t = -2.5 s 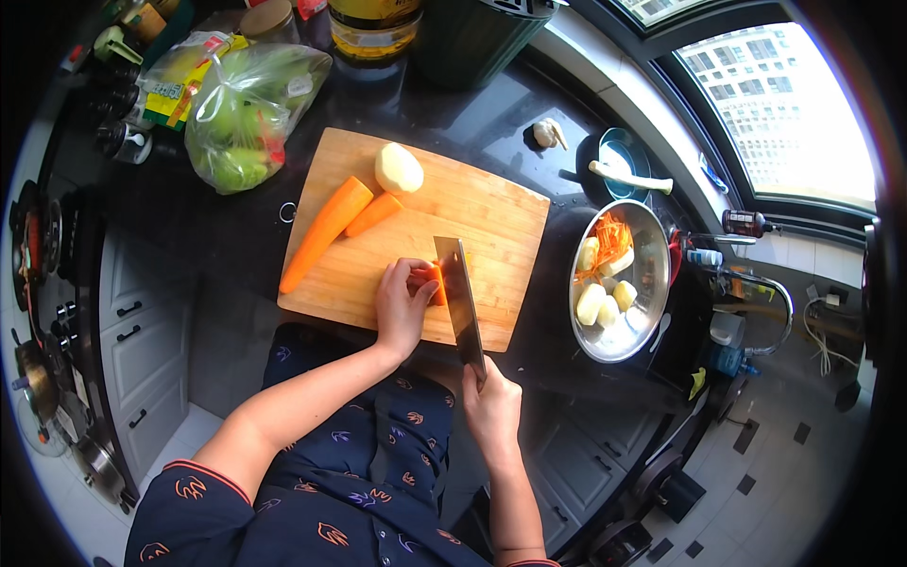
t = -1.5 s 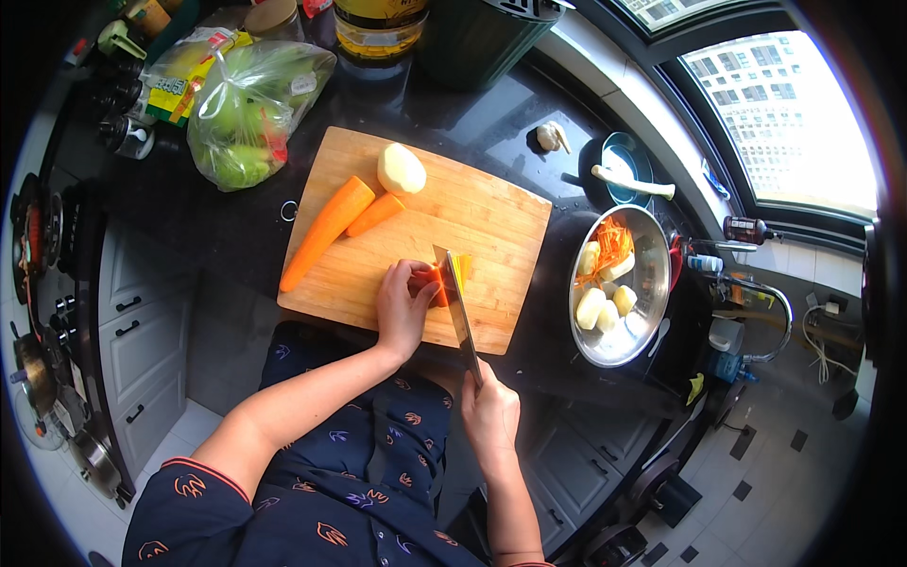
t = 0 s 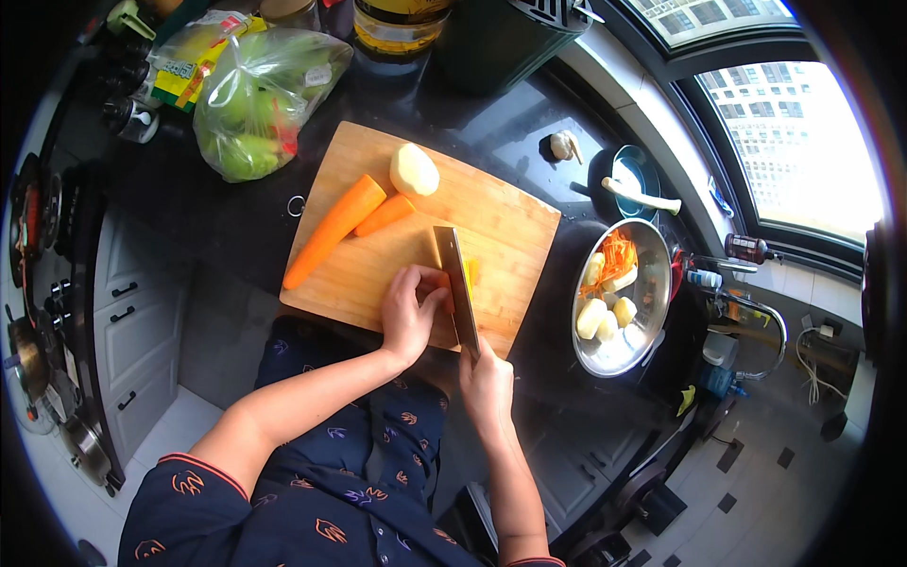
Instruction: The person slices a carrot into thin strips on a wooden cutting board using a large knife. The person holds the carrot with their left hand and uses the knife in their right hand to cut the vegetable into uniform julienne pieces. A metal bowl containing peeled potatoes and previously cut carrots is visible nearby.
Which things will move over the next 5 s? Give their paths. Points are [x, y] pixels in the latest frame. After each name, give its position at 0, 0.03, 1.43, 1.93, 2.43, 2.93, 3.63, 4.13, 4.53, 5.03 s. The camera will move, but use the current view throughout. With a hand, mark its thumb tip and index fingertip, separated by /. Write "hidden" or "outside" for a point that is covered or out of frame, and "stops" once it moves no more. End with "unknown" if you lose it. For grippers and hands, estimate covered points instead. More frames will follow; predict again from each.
large steel cleaver: [458, 285] [456, 286] [473, 305] [473, 306] [467, 297] [452, 259] [471, 297] stops
right hand: [467, 348]/[470, 348] [467, 347]/[469, 347] [488, 369]/[490, 368] [486, 368]/[490, 371] [481, 362]/[485, 358] [464, 326]/[469, 320] [476, 364]/[483, 355] [481, 370]/[486, 371] [482, 368]/[488, 368] [479, 366]/[484, 353]

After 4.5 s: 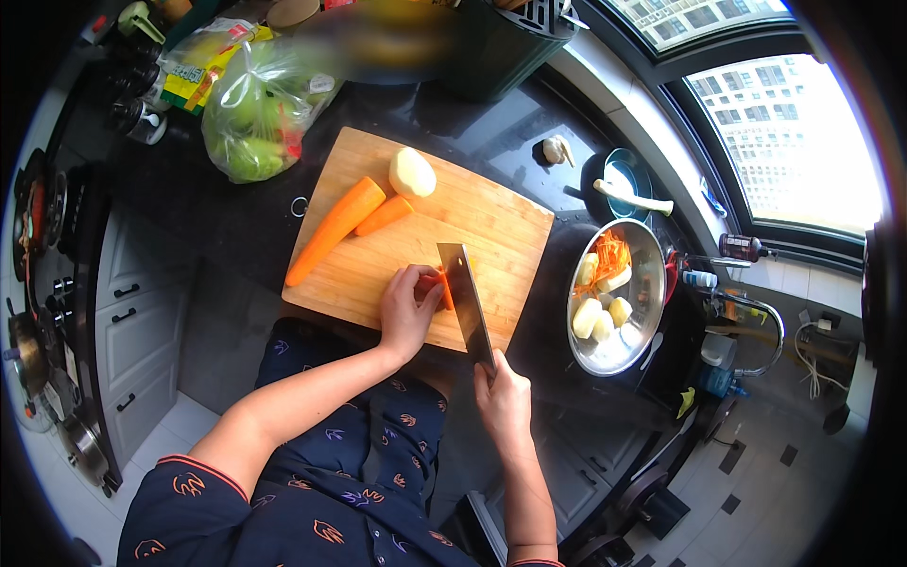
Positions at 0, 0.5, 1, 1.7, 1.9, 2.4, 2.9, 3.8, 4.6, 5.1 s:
large steel cleaver: [465, 302] [463, 298] [460, 289] [450, 262] [468, 272] [466, 300] [467, 299] [452, 269] [467, 292] [469, 294]
right hand: [479, 365]/[485, 365] [476, 363]/[481, 351] [470, 354]/[476, 346] [460, 326]/[465, 321] [473, 339]/[477, 338] [475, 363]/[481, 361] [477, 362]/[481, 358] [463, 331]/[468, 331] [477, 357]/[481, 356] [479, 358]/[483, 358]

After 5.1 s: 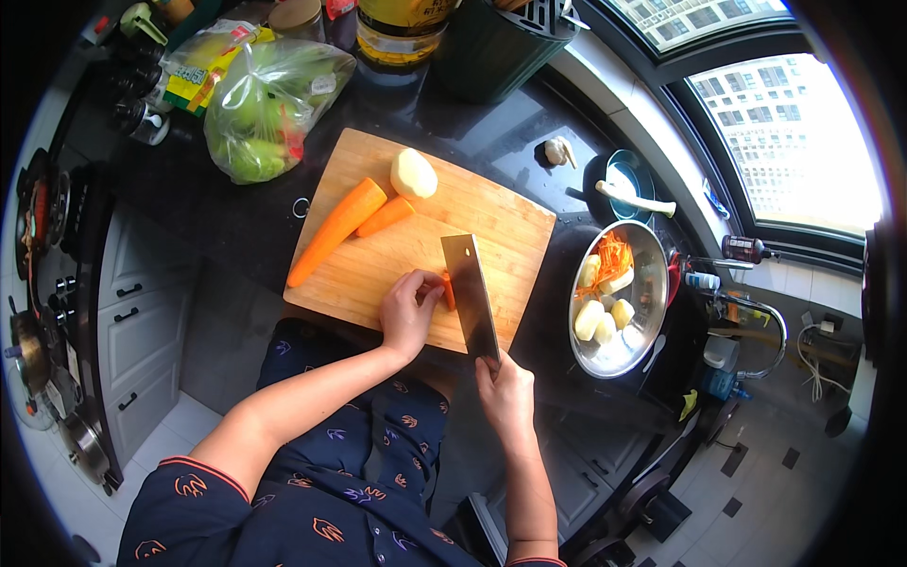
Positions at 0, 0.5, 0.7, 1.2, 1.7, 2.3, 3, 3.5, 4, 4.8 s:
large steel cleaver: [471, 296] [466, 296] [464, 294] [455, 283] [467, 294] [466, 301] [460, 296] [456, 288] [533, 303] [519, 314]
left hand: [437, 289]/[434, 286] [436, 288]/[433, 285] [435, 287]/[433, 285] [438, 287]/[436, 284] [438, 287]/[435, 284] [437, 286]/[434, 284] [436, 285]/[433, 284] [435, 282]/[434, 281] [429, 280]/[429, 266] [462, 282]/[467, 275]
right hand: [480, 360]/[484, 360] [476, 357]/[482, 358] [474, 354]/[481, 355] [467, 343]/[472, 344] [478, 356]/[484, 357] [479, 361]/[485, 366] [472, 359]/[478, 353] [468, 351]/[471, 346] [505, 367]/[507, 366] [496, 369]/[497, 369]

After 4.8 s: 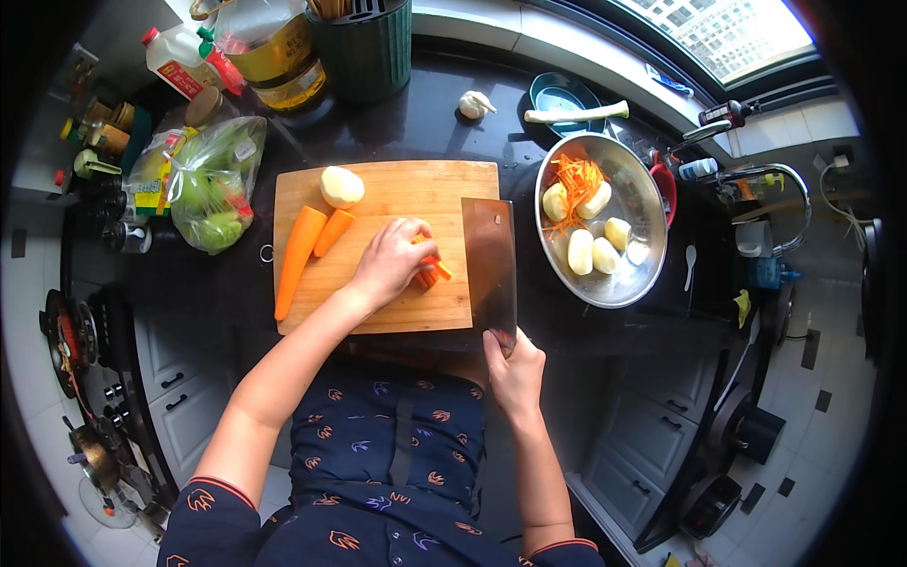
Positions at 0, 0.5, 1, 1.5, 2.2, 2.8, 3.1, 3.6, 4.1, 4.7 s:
large steel cleaver: [492, 271] [490, 277] [486, 280] [491, 284] [485, 278] [478, 279] [476, 279] [475, 280] [465, 279] [462, 270]
short carrot chunk and its slices: [429, 266] [424, 262] [423, 260] [428, 253] [423, 259] [422, 263] [418, 265] [412, 264] [407, 268] [400, 273]
left hand: [428, 262]/[429, 254] [412, 259]/[418, 255] [419, 267]/[421, 225] [454, 270]/[448, 234] [437, 269]/[439, 234] [432, 287]/[434, 240] [440, 293]/[445, 251] [423, 305]/[436, 260] [386, 318]/[400, 274] [384, 318]/[390, 270]
right hand: [489, 333]/[492, 334] [488, 339]/[492, 337] [485, 344]/[488, 340] [489, 346]/[492, 342] [488, 341]/[492, 339] [483, 342]/[487, 336] [481, 343]/[484, 339] [478, 344]/[481, 340] [468, 345]/[474, 342] [474, 334]/[480, 332]

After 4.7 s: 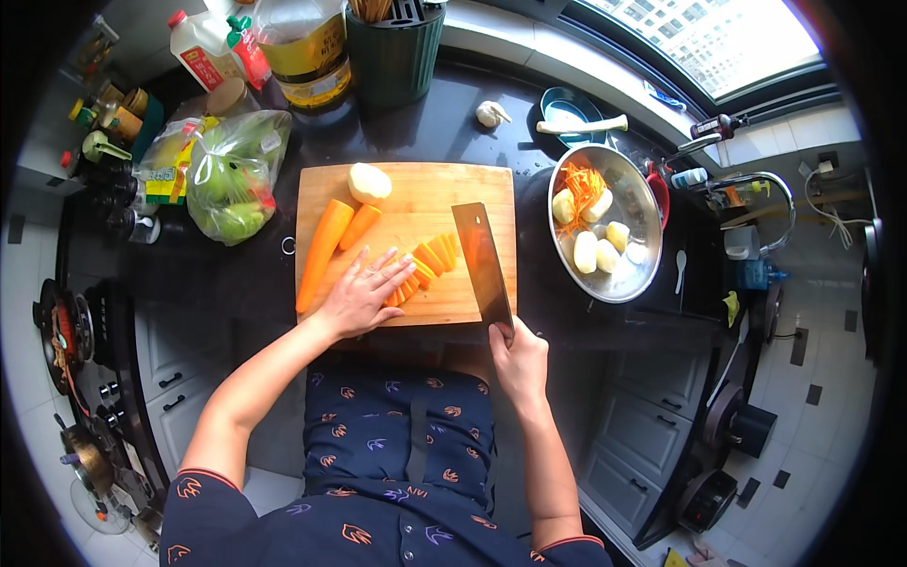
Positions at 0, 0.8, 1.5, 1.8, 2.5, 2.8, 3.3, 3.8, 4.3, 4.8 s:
large steel cleaver: [482, 266] [479, 255] [480, 247] [459, 248] [459, 266] [445, 264] [479, 246] [484, 251] [490, 253] [473, 214]
short carrot chunk and its slices: [421, 269] [419, 269] [401, 280] [416, 265] [417, 280] [417, 280] [417, 280] [412, 276] [435, 263] [445, 262]
left hand: [402, 314]/[411, 267] [419, 308]/[405, 254] [376, 312]/[365, 273] [428, 296]/[430, 262] [450, 237]/[457, 236] [476, 216]/[479, 216] [402, 241]/[416, 238] [419, 257]/[417, 253] [436, 275]/[438, 252] [451, 257]/[451, 234]
right hand: [493, 326]/[498, 325] [498, 305]/[503, 311] [498, 295]/[502, 298] [483, 303]/[484, 304] [471, 306]/[473, 303] [464, 302]/[467, 302] [495, 301]/[497, 303] [496, 304]/[501, 307] [500, 309]/[503, 301] [481, 284]/[496, 256]

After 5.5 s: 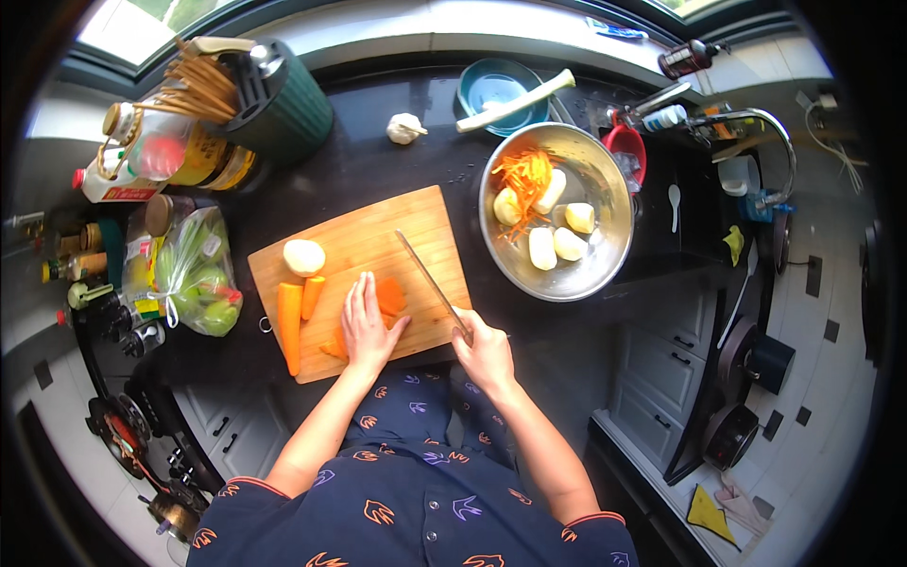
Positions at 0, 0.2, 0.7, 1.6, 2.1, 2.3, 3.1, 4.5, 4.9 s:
large steel cleaver: [431, 282] [421, 290] [424, 284] [427, 277] [421, 283] [415, 287] [397, 307] [389, 302] [389, 302]
short carrot chunk and its slices: [380, 312] [381, 311] [367, 320] [368, 325] [365, 332] [366, 331] [368, 338] stops
left hand: [405, 317]/[371, 274] [402, 321]/[385, 281] [404, 308]/[390, 277] [399, 337]/[385, 294] [384, 328]/[379, 302] [379, 320]/[386, 306] [369, 307]/[374, 301] [368, 300]/[376, 292] [368, 300]/[378, 291]
right hand: [456, 332]/[456, 309] [445, 340]/[446, 318] [449, 333]/[447, 314] [451, 325]/[451, 314] [450, 330]/[447, 315] [452, 331]/[449, 317] [446, 347]/[442, 326] [440, 341]/[436, 327] [438, 341]/[434, 329]

